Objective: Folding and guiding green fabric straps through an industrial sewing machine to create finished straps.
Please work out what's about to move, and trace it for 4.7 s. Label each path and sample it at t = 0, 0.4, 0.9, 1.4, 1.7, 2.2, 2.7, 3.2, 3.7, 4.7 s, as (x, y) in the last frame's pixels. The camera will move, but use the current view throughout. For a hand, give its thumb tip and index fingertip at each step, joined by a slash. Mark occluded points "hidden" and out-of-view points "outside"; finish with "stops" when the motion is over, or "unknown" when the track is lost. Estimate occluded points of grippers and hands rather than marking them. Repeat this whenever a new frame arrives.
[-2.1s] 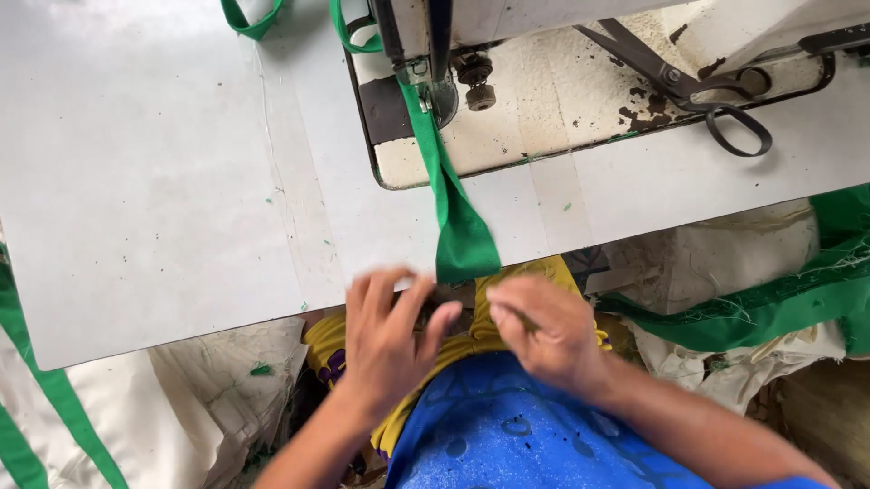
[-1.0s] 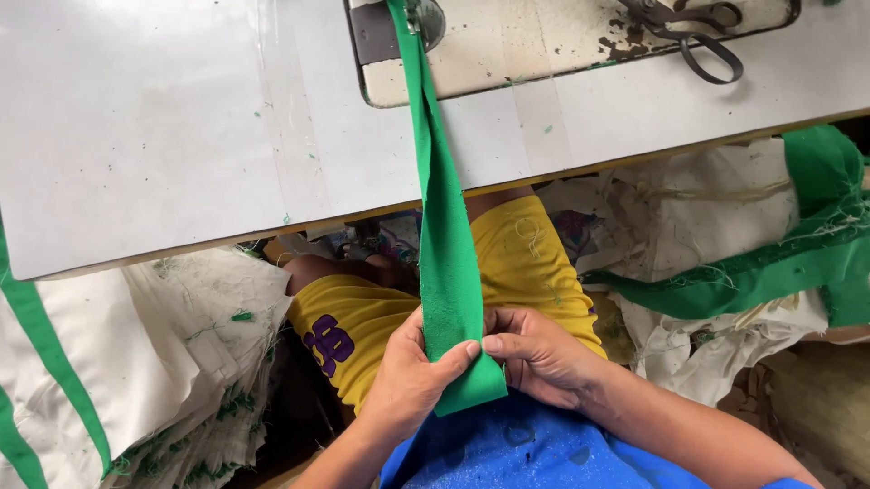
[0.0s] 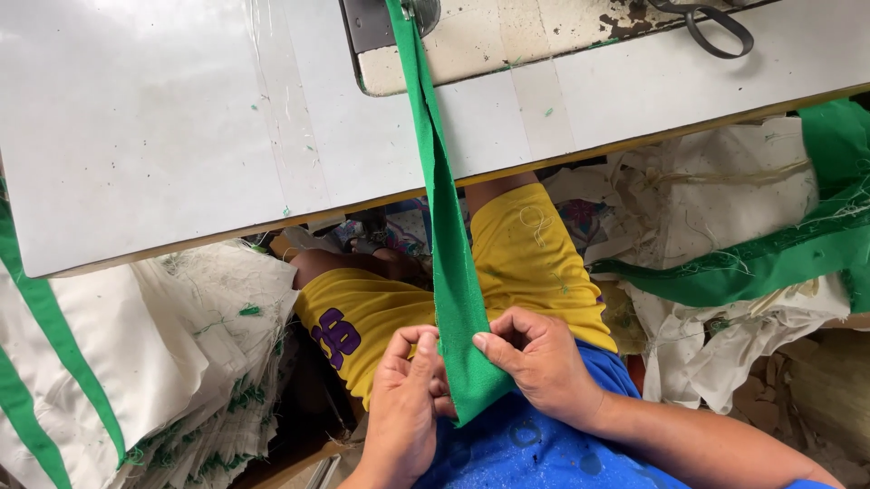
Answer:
green fabric strap: (447, 228) (447, 223) (444, 220) (442, 209) (442, 212) (445, 215) (438, 217) (424, 213) (437, 189) (447, 151)
left hand: (427, 336)/(438, 339) (437, 337)/(459, 348) (449, 343)/(446, 373) (467, 346)/(453, 371) (471, 350)/(457, 369) (474, 352)/(459, 372) (468, 354)/(454, 380) (439, 347)/(438, 361) (462, 350)/(455, 351) (464, 218)/(443, 232)
right hand: (476, 339)/(487, 349) (478, 340)/(489, 349) (479, 337)/(491, 349) (479, 346)/(477, 344) (482, 347)/(480, 342) (487, 349)/(484, 344) (477, 357)/(467, 342) (476, 366)/(448, 350) (467, 338)/(456, 327) (500, 314)/(492, 320)

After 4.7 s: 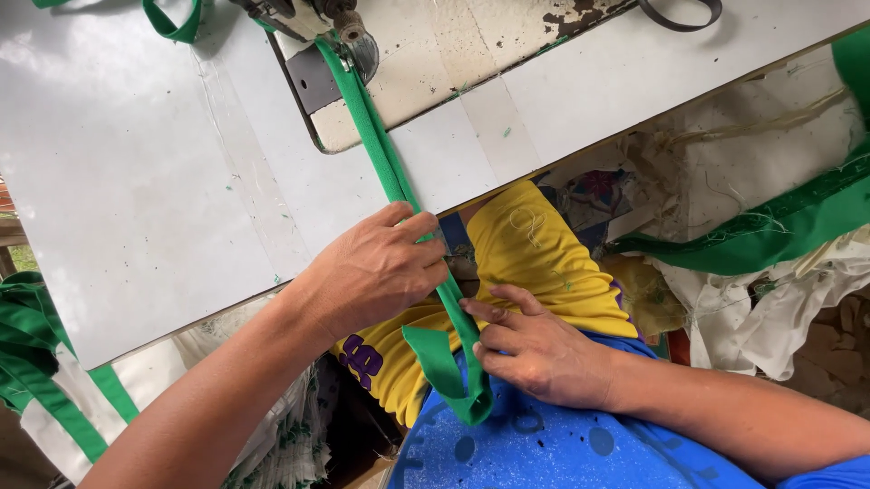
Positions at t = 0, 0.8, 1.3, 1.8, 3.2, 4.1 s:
green fabric strap: (405, 201) (401, 183) (408, 197) (412, 194) (407, 197) (407, 217)
left hand: (435, 263)/(417, 280) (436, 270)/(428, 282) (447, 276)/(426, 292) (450, 279)/(435, 286) (463, 302)/(466, 300) (384, 181)/(397, 197)
right hand: (490, 348)/(483, 354) (491, 353)/(495, 358) (489, 351)/(486, 350) (494, 356)/(486, 349) (493, 362)/(478, 354) (471, 371)/(468, 362)

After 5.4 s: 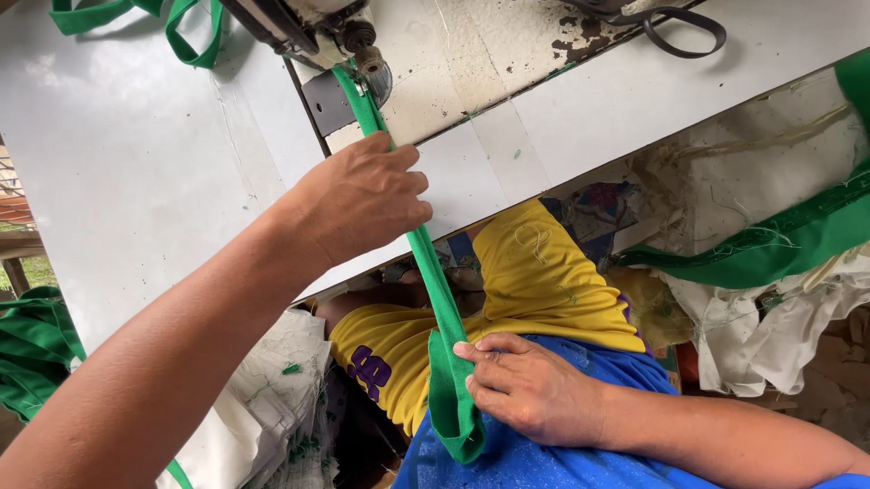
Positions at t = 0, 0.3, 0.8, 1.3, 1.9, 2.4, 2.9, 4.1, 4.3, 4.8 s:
green fabric strap: (421, 247) (418, 249) (416, 248) (413, 236) (417, 236) (419, 246) (408, 229) (395, 219) (401, 218) (394, 200)
left hand: (404, 207)/(392, 221) (394, 207)/(393, 219) (399, 194)/(391, 214) (404, 209)/(372, 158) (413, 209)/(377, 137) (406, 216)/(380, 163) (394, 196)/(373, 140) (386, 175)/(366, 128) (395, 186)/(372, 145) (406, 208)/(383, 165)
right hand: (476, 390)/(480, 392) (473, 387)/(472, 392) (469, 383)/(471, 389) (465, 382)/(466, 383) (480, 391)/(471, 384) (484, 385)/(476, 382) (458, 358)/(460, 357) (428, 305)/(428, 307) (441, 306)/(436, 311) (435, 293)/(431, 295)

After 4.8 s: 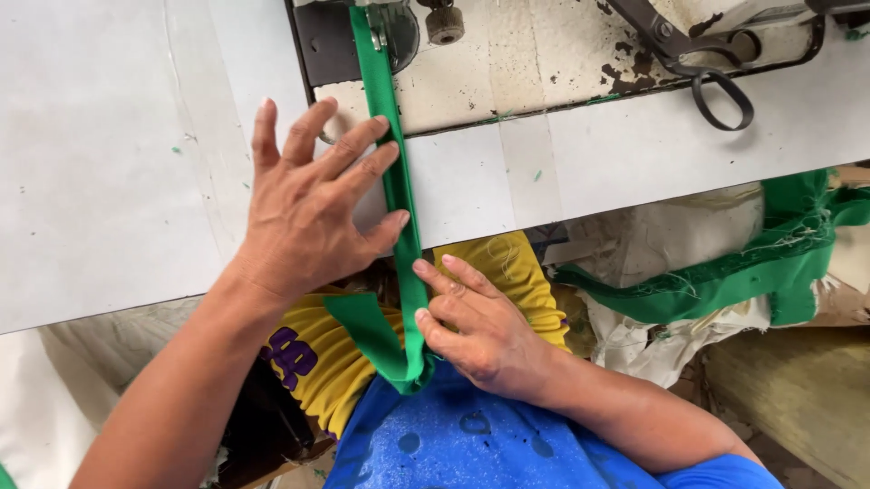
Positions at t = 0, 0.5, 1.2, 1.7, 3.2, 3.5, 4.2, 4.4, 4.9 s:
green fabric strap: (400, 201) (399, 190) (381, 130) (375, 119) (391, 173) (399, 191) (400, 187) (393, 178) (393, 189)
left hand: (408, 211)/(393, 153) (396, 160)/(383, 108) (383, 129)/(373, 85) (382, 146)/(378, 137) (413, 315)/(406, 291) (439, 302)/(435, 312) (391, 304)/(407, 315) (410, 319)/(406, 325) (419, 333)/(408, 359)
right hand: (431, 322)/(422, 321) (423, 262)/(409, 258) (400, 186)/(394, 183) (395, 163)/(389, 161) (425, 321)/(421, 309) (452, 302)/(449, 319) (441, 316)/(441, 327) (433, 320)/(441, 335) (436, 330)/(449, 339)

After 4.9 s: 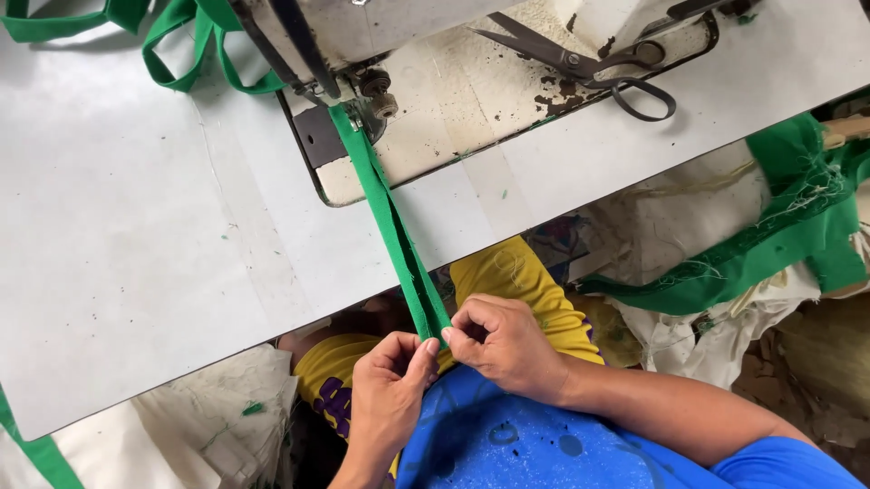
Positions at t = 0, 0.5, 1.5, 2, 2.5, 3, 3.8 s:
green fabric strap: (389, 224) (388, 225) (379, 225) (376, 230) (371, 223) (352, 239) (305, 224)
left hand: (434, 339)/(429, 363) (430, 345)/(413, 380) (439, 356)/(430, 372) (422, 355)/(412, 383) (429, 356)/(419, 376) (386, 364)/(382, 391) (350, 279)/(332, 264)
right hand: (445, 331)/(459, 338) (439, 341)/(452, 346) (435, 356)/(436, 348) (434, 352)/(438, 348) (430, 355)/(429, 356) (406, 344)/(395, 339) (352, 273)/(355, 262)

